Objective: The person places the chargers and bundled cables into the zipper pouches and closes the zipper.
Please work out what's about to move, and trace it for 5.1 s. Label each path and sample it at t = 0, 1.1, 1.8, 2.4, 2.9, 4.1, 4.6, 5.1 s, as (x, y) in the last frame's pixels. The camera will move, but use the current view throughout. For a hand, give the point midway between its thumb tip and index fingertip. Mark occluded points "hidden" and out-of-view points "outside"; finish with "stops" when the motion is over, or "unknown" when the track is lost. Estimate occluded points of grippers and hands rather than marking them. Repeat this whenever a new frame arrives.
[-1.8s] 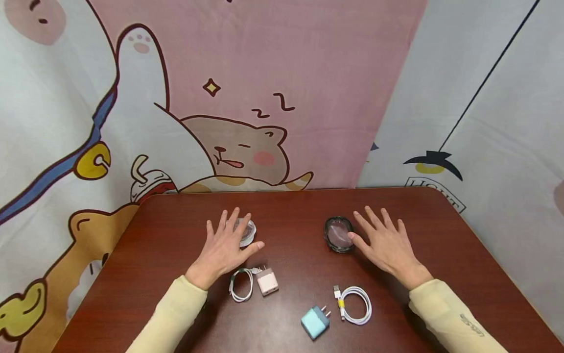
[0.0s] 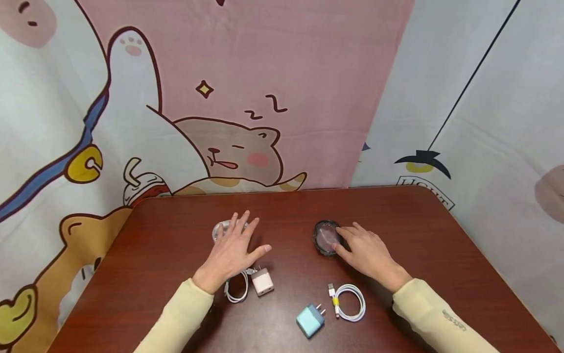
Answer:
black zipper pouch with clear lid: (328, 237) (303, 247) (307, 246) (305, 245) (300, 245) (300, 250) stops
left hand: (269, 233) (305, 243) (317, 252) (314, 251) (309, 243) (295, 233) (288, 233) (290, 235)
right hand: (343, 238) (338, 251) (349, 260) (347, 262) (339, 257) (326, 264) stops

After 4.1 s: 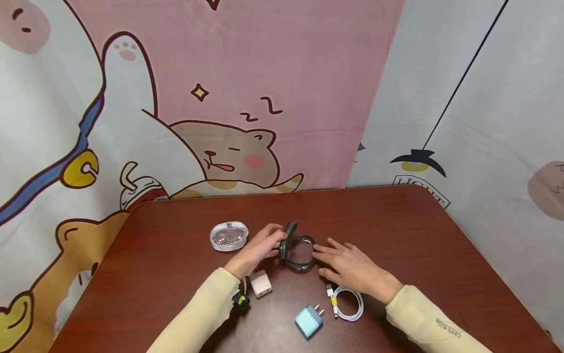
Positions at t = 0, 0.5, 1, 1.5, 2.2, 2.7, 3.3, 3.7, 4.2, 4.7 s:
coiled white cable with yellow tie: (346, 303) (346, 303) (346, 303) (346, 303) (346, 303) (346, 302) (348, 301) (336, 278) (313, 250) (304, 250)
right hand: (323, 264) (324, 265) (324, 263) (321, 259) (343, 274) (351, 290) (356, 290) (349, 270) (331, 244) (319, 242)

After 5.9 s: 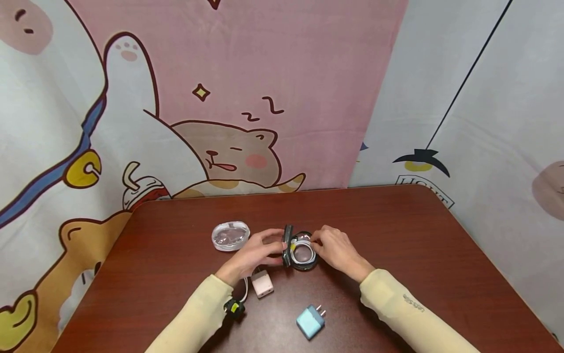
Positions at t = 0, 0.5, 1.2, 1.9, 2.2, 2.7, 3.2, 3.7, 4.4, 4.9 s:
light blue charger: (310, 322) (310, 322) (310, 322) (310, 322) (309, 324) (313, 313) (316, 271) (308, 252) (304, 246) (304, 248)
right hand: (318, 244) (318, 242) (317, 278) (311, 327) (313, 328) (317, 314) (321, 275) (313, 254) (311, 246) (309, 252)

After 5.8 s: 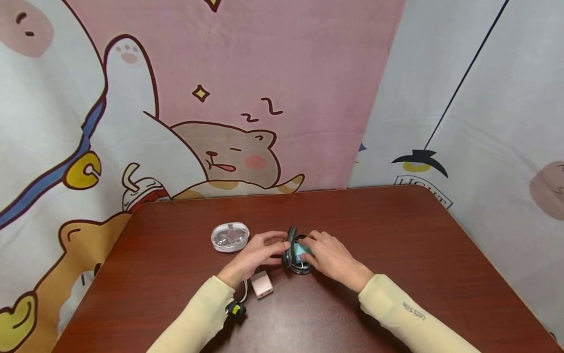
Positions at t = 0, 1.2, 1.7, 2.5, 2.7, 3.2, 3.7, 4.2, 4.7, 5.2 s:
left hand: (294, 240) (297, 240) (304, 238) (298, 243) (300, 249) (304, 257) (304, 256) (306, 260) (313, 256) (313, 255)
right hand: (306, 251) (327, 241) (329, 242) (317, 252) (319, 249) (323, 243) (319, 242) (331, 246) (325, 268) (325, 269)

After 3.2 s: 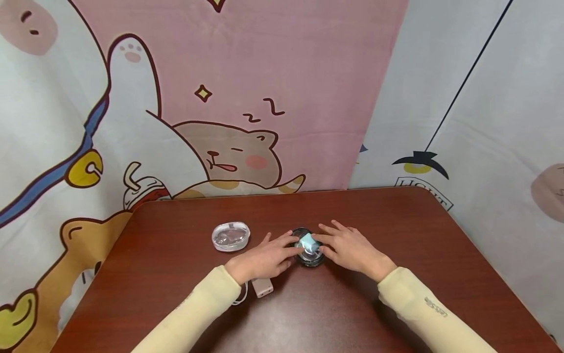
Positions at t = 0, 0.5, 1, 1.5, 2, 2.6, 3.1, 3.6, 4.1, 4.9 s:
black zipper pouch with clear lid: (308, 248) (307, 250) (309, 252) (309, 252) (308, 249) (307, 249) (308, 249) (309, 250) (306, 251) (297, 253)
right hand: (324, 244) (319, 243) (332, 247) (326, 269) (325, 269) (328, 265) (334, 262) (336, 250) (331, 251) (321, 268)

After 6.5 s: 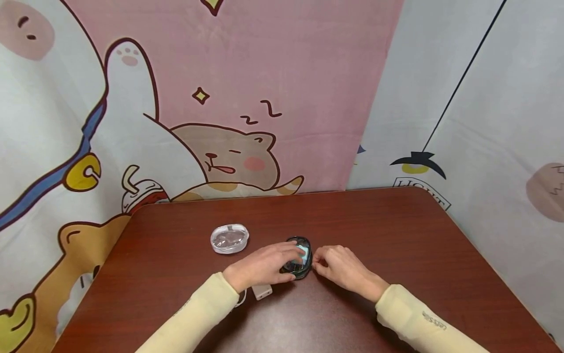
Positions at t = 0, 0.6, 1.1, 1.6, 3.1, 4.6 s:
right hand: (322, 266) (317, 272) (321, 273) (328, 268) (327, 273) (315, 251)

